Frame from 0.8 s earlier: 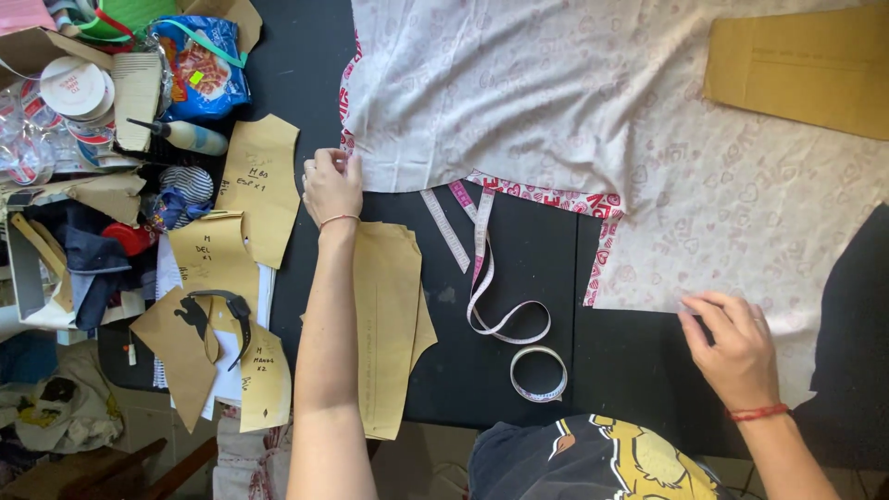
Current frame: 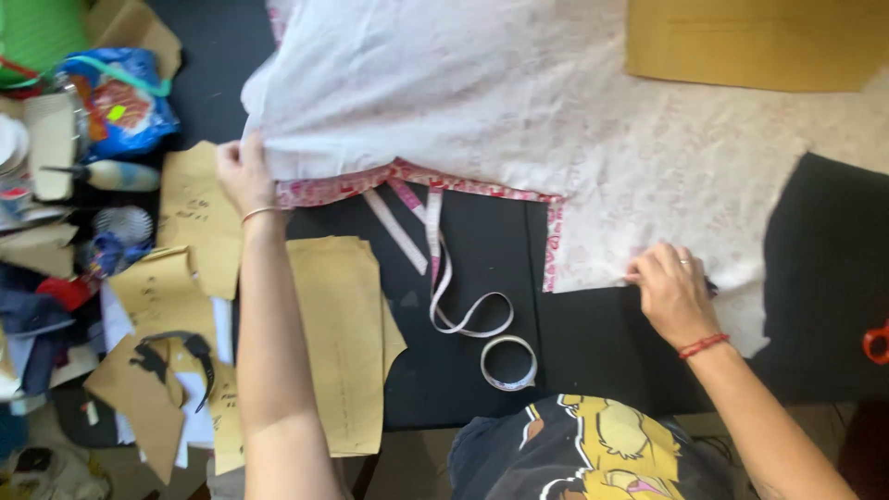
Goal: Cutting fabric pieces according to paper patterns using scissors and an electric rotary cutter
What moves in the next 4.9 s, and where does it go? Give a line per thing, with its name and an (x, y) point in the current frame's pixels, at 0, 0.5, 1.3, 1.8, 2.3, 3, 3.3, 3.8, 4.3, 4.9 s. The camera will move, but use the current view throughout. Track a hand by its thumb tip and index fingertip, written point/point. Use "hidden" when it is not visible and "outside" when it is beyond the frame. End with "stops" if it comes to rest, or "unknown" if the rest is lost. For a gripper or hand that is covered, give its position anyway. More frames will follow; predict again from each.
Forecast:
white fabric with pink heart print: (556, 118) (572, 120) (558, 120) hidden hidden (516, 128) stops
pink and white measuring tape: (436, 257) (436, 257) (397, 251) (111, 267) (232, 229) stops
tan paper trouser pattern: (333, 347) (333, 347) (333, 347) (333, 347) (317, 329) (287, 370) (283, 394) (290, 377) (284, 365) (273, 350)
tan paper trouser pattern: hidden hidden hidden hidden hidden (318, 315) (304, 319) (425, 160) (420, 124) (413, 71)
left hand: (251, 132)/(247, 146) (296, 162)/(277, 167) (382, 286)/(370, 268) outside (386, 347)/(316, 320) (360, 372)/(316, 356) (343, 378)/(307, 361) (370, 362)/(311, 347) (366, 350)/(323, 335) (289, 376)/(290, 369)
right hand: (630, 274)/(636, 273) (736, 265)/(762, 260) (730, 252)/(738, 252) unknown

